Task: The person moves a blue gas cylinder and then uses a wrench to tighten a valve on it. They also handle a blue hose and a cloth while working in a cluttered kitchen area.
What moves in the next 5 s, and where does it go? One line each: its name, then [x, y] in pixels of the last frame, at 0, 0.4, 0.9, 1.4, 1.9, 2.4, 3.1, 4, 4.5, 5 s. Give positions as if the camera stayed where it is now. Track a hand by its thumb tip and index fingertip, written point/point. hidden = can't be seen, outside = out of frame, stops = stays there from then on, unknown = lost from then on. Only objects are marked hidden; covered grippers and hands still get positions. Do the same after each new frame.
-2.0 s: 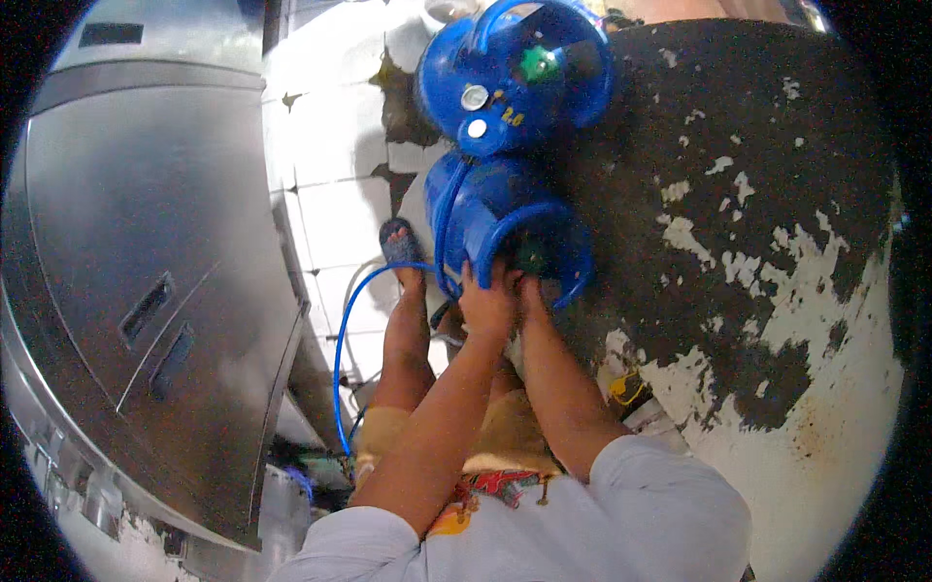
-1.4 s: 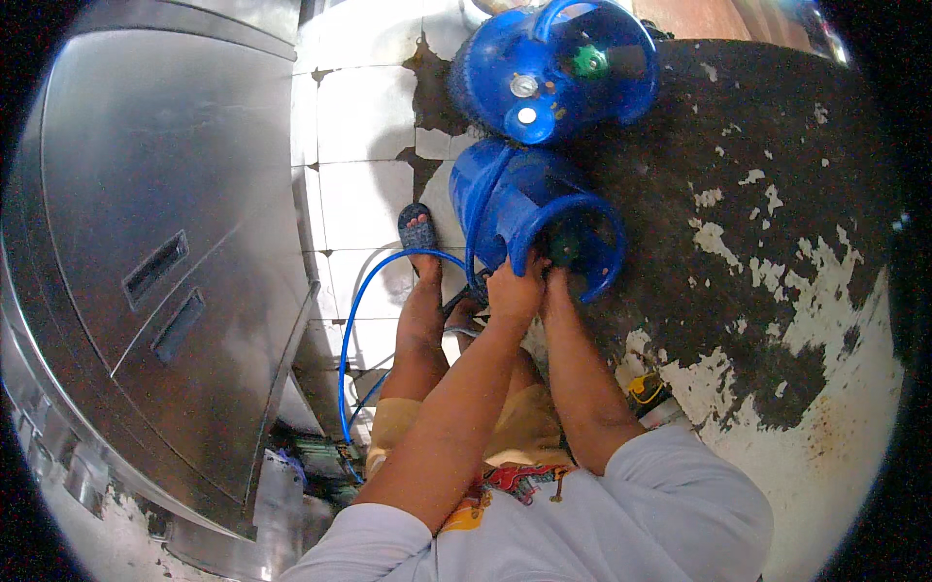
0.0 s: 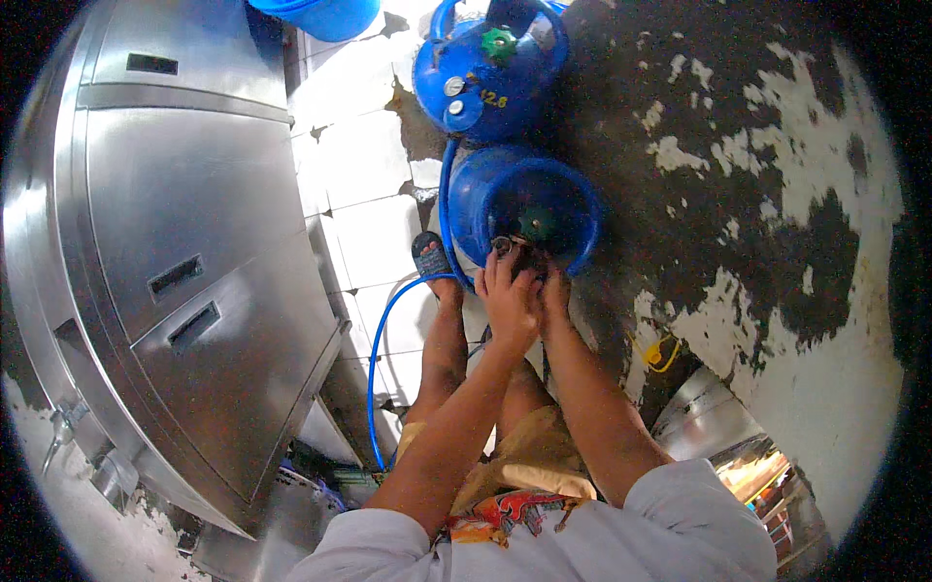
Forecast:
blue gas cylinder: [520, 208] [541, 220] [528, 215] [525, 215] [532, 219] [534, 219] [520, 202] [533, 218] stops
gas regulator with gauge: [505, 252] [506, 281] [503, 284] [496, 245] [516, 275] stops
dark green cloth: [530, 262] [550, 248] [502, 292] [459, 330] [423, 360] [399, 286] [452, 193] [333, 325] [390, 306] [448, 326]
small blue lighter: hidden hidden hidden hidden hidden hidden hidden hidden [681, 430] [664, 449]
left hand: [534, 282]/[528, 263] [518, 285]/[506, 266] [544, 219]/[539, 198] [524, 270]/[516, 254] [431, 371]/[429, 353] [404, 280]/[398, 268] [468, 211]/[452, 197] [345, 298]/[348, 308] [403, 307]/[396, 298] [463, 330]/[451, 314]
right hand: [545, 256]/[537, 256] [545, 253]/[574, 233] [518, 393]/[528, 376] [515, 382]/[521, 369] [518, 207]/[534, 201] [538, 251]/[579, 241] [549, 244]/[580, 222] [580, 446]/[584, 438] [681, 438]/[679, 436] [691, 443]/[684, 438]

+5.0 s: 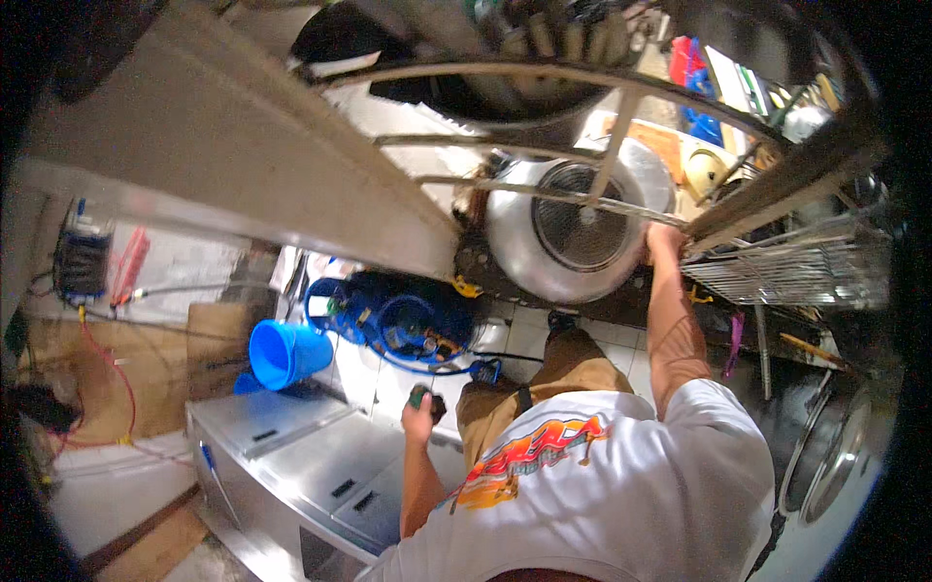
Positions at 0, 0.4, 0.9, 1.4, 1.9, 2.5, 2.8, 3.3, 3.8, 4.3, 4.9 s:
dark green cloth: [427, 402] [462, 315] [411, 383] [244, 564] hidden hidden hidden hidden hidden hidden hidden
small blue lighter: [635, 258] [635, 285] [550, 307] [506, 317] [553, 395] [585, 451] [595, 469] [627, 468] [643, 452] [642, 442] [663, 473]
left hand: [428, 396]/[427, 397] [470, 318]/[460, 314] [398, 380]/[421, 384] [310, 489]/[316, 482] [409, 360]/[413, 375] [509, 352]/[496, 353] [601, 425]/[596, 418] [682, 439]/[668, 432] [682, 481]/[664, 477] [689, 490]/[680, 497] [701, 487]/[697, 478]
right hand: [656, 213]/[659, 218] [634, 285]/[640, 278] [552, 320]/[541, 309] [507, 325]/[496, 319] [610, 363]/[609, 353] [566, 467]/[567, 464] [591, 474]/[598, 470] [625, 466]/[628, 467] [643, 448]/[647, 450] [638, 444]/[643, 445] [665, 472]/[665, 472]

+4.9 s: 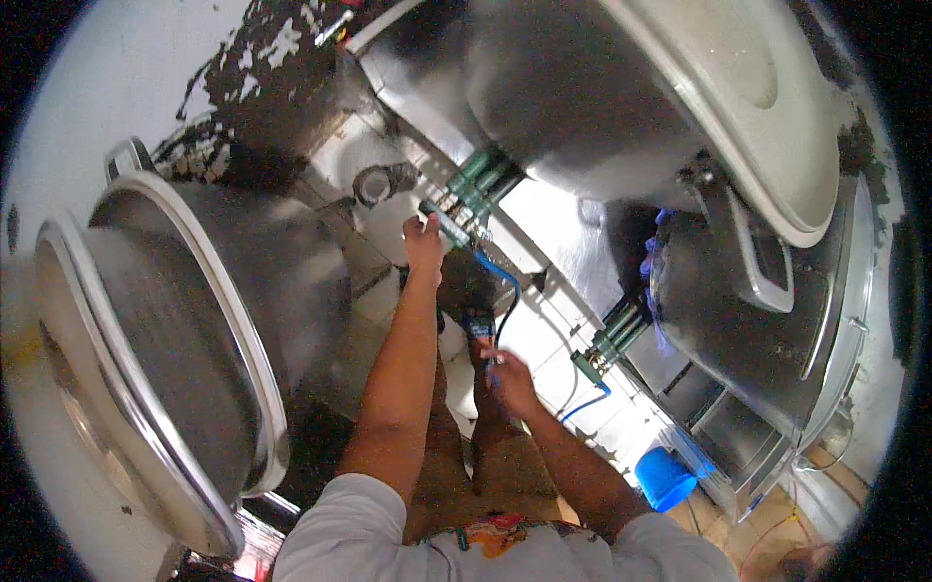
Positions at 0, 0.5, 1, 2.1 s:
small blue lighter: [491, 370] [582, 195] hidden hidden
left hand: [424, 213]/[421, 219] [496, 232]/[479, 222] [492, 238]/[481, 226] [487, 236]/[476, 226]
right hand: [487, 370]/[484, 357] [584, 190]/[581, 192] [619, 172]/[616, 173] [616, 171]/[610, 171]

